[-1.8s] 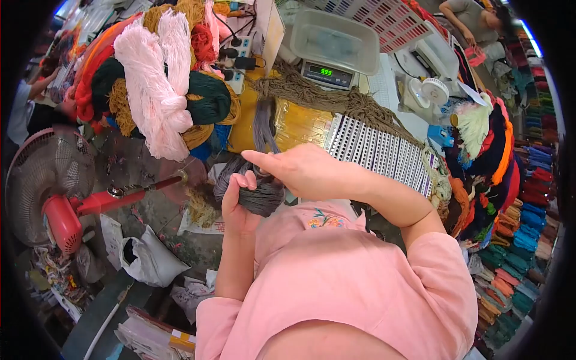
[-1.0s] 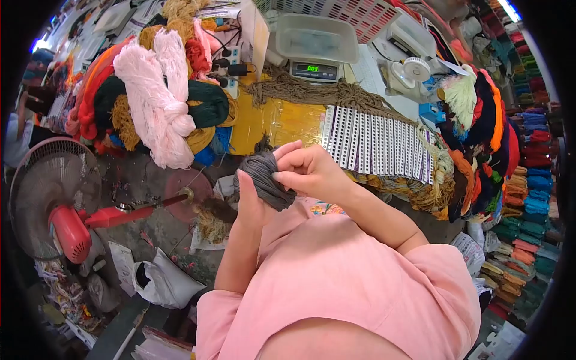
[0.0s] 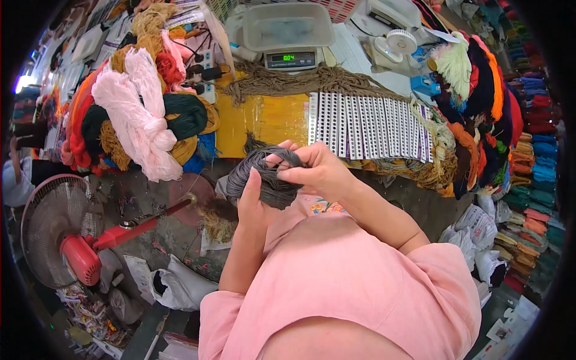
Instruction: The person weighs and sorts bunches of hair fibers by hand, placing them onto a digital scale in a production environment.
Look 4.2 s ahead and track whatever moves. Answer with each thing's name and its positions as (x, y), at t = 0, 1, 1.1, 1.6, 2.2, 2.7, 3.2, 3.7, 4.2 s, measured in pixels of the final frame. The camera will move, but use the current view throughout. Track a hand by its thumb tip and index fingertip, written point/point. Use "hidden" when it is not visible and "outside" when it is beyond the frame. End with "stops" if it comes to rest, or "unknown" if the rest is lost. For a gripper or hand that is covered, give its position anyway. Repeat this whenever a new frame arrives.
large dark gray fiber hank: (265, 177) (259, 152) (243, 154) (208, 213) (202, 272) (234, 206) (234, 156) (264, 150) (258, 154)
small dark gray fiber bunch: hidden hidden (287, 122) (318, 92) outside (285, 20) (294, 26) stops
left hand: (255, 169)/(283, 147) (237, 144)/(243, 152) (200, 156)/(201, 168) (160, 271)/(159, 268) (179, 300)/(182, 297) (206, 236)/(211, 236) (235, 162)/(240, 171) (253, 140)/(269, 131) (267, 144)/(280, 134)
right hand: (284, 175)/(273, 167) (294, 128)/(289, 130) (303, 109)/(301, 114) (397, 17)/(395, 19) unknown

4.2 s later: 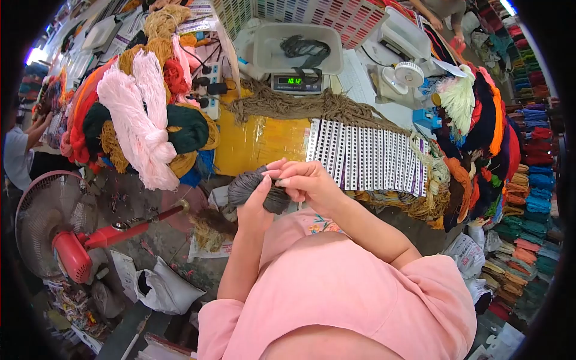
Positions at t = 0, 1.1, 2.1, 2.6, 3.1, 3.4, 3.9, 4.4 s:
large dark gray fiber hank: (256, 189) (245, 185) (239, 208) (258, 208) (253, 209) (241, 208) (251, 204) (257, 198)
small dark gray fiber bunch: (305, 51) (305, 51) (231, 157) hidden hidden hidden hidden hidden
left hand: (266, 179)/(279, 171) (217, 197)/(222, 202) (222, 200)/(232, 214) (241, 185)/(249, 203) (232, 197)/(279, 183) (255, 203)/(266, 185) (262, 195)/(268, 184) (268, 190)/(272, 180)
right hand: (287, 181)/(279, 181) (309, 117)/(309, 120) (255, 177)/(230, 157) (288, 209)/(276, 176) (268, 209)/(263, 210) (272, 204)/(266, 203) (279, 201)/(272, 201) (279, 195)/(277, 197)

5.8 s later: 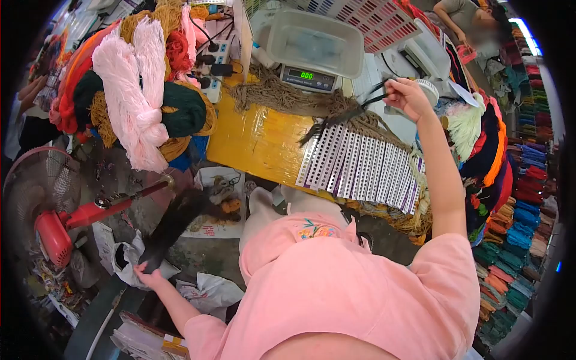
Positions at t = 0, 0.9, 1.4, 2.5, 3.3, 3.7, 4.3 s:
large dark gray fiber hank: (171, 229) (220, 195) (247, 174) (250, 209) (245, 196) (199, 206) (217, 231)
small dark gray fiber bunch: (344, 115) (323, 48) stops
thin dark gray fiber strands: hidden hidden hidden hidden (294, 180) (379, 136) (349, 44)
left hand: (134, 267)/(135, 265) (194, 214)/(199, 219) (245, 161)/(262, 155) (248, 194)/(269, 188) (209, 179)/(212, 191) (164, 238)/(168, 240) (184, 241)/(190, 242)
right hand: (400, 77)/(396, 79) (328, 96)/(329, 90) (272, 162)/(270, 164) (282, 200)/(275, 200) (332, 174)/(326, 178) (435, 109)/(430, 109) (404, 17)/(397, 19)

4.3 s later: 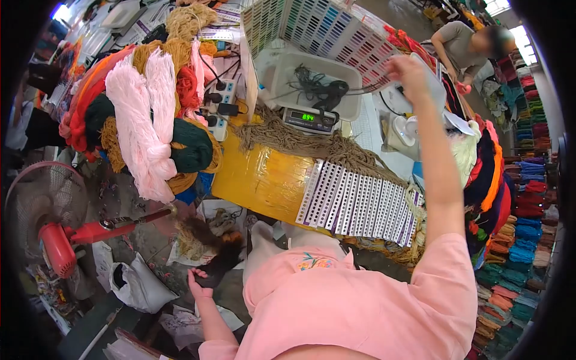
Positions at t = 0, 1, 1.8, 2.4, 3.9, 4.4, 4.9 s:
large dark gray fiber hank: (219, 263) (224, 247) (231, 262) (260, 264) (200, 223) (163, 262) (216, 259)
small dark gray fiber bunch: (322, 90) (320, 93) (234, 219) hidden hidden hidden hidden
small dark gray fiber bunch: hidden hidden hidden hidden (331, 185) (356, 166) (343, 88)
left hand: (187, 270)/(192, 271) (201, 265)/(209, 271) (207, 248)/(218, 260) (240, 269)/(288, 237) (140, 244)/(135, 239) (139, 282)/(139, 279) (173, 278)/(178, 277)
right hand: (398, 60)/(392, 62) (319, 139)/(322, 134) (262, 251)/(264, 246) (272, 265)/(268, 262) (413, 159)/(411, 160) (409, 122)/(403, 123) (400, 61)/(396, 65)

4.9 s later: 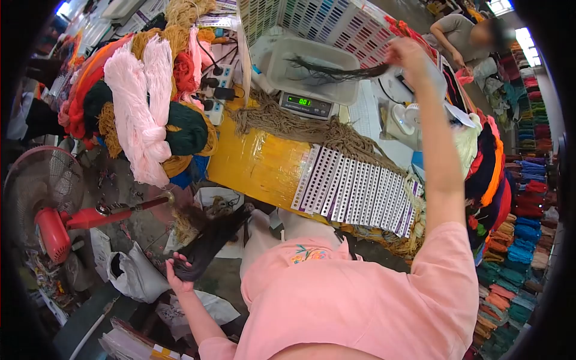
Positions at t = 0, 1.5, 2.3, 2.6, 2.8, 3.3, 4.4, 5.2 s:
large dark gray fiber hank: (209, 243) (249, 229) (246, 245) (243, 245) (240, 243) (239, 239) (208, 212) (195, 251)
small dark gray fiber bunch: (340, 72) (321, 76) stops
thin dark gray fiber strands: hidden hidden hidden hidden hidden hidden (311, 188) (384, 68)
left hand: (165, 262)/(170, 261) (252, 220)/(273, 212) (238, 236)/(260, 225) (254, 240)/(267, 224) (248, 236)/(264, 225) (240, 227)/(259, 222) (151, 212)/(158, 218) (166, 255)/(171, 255)
right hand: (396, 43)/(392, 48) (275, 227)/(273, 227) (280, 242)/(274, 240) (268, 244)/(259, 234) (270, 243)/(264, 239) (278, 238)/(275, 238) (377, 170)/(372, 170) (450, 42)/(444, 40)

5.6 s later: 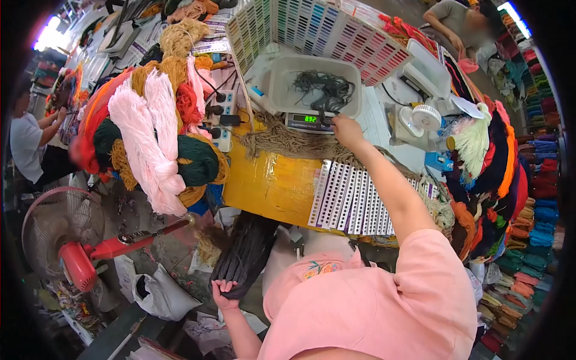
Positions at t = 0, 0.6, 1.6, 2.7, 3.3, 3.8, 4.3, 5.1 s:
large dark gray fiber hank: (243, 256) (230, 260) (246, 280) (264, 271) (258, 257) (247, 246) (243, 239) (253, 242)
small dark gray fiber bunch: (326, 90) (323, 91) (240, 232) hidden hidden hidden hidden hidden
left hand: (210, 283)/(216, 285) (199, 292)/(213, 299) (223, 259)/(233, 278) (272, 267)/(288, 248) (275, 253)/(280, 247) (266, 242)/(268, 232) (259, 233)/(259, 223) (264, 233)/(262, 227)
right hand: (335, 126)/(336, 123) (328, 135)/(330, 125) (264, 239)/(266, 230) (292, 269)/(285, 266) (287, 258)/(280, 257) (276, 244)/(270, 242) (269, 231)/(265, 231) (274, 234)/(271, 236)

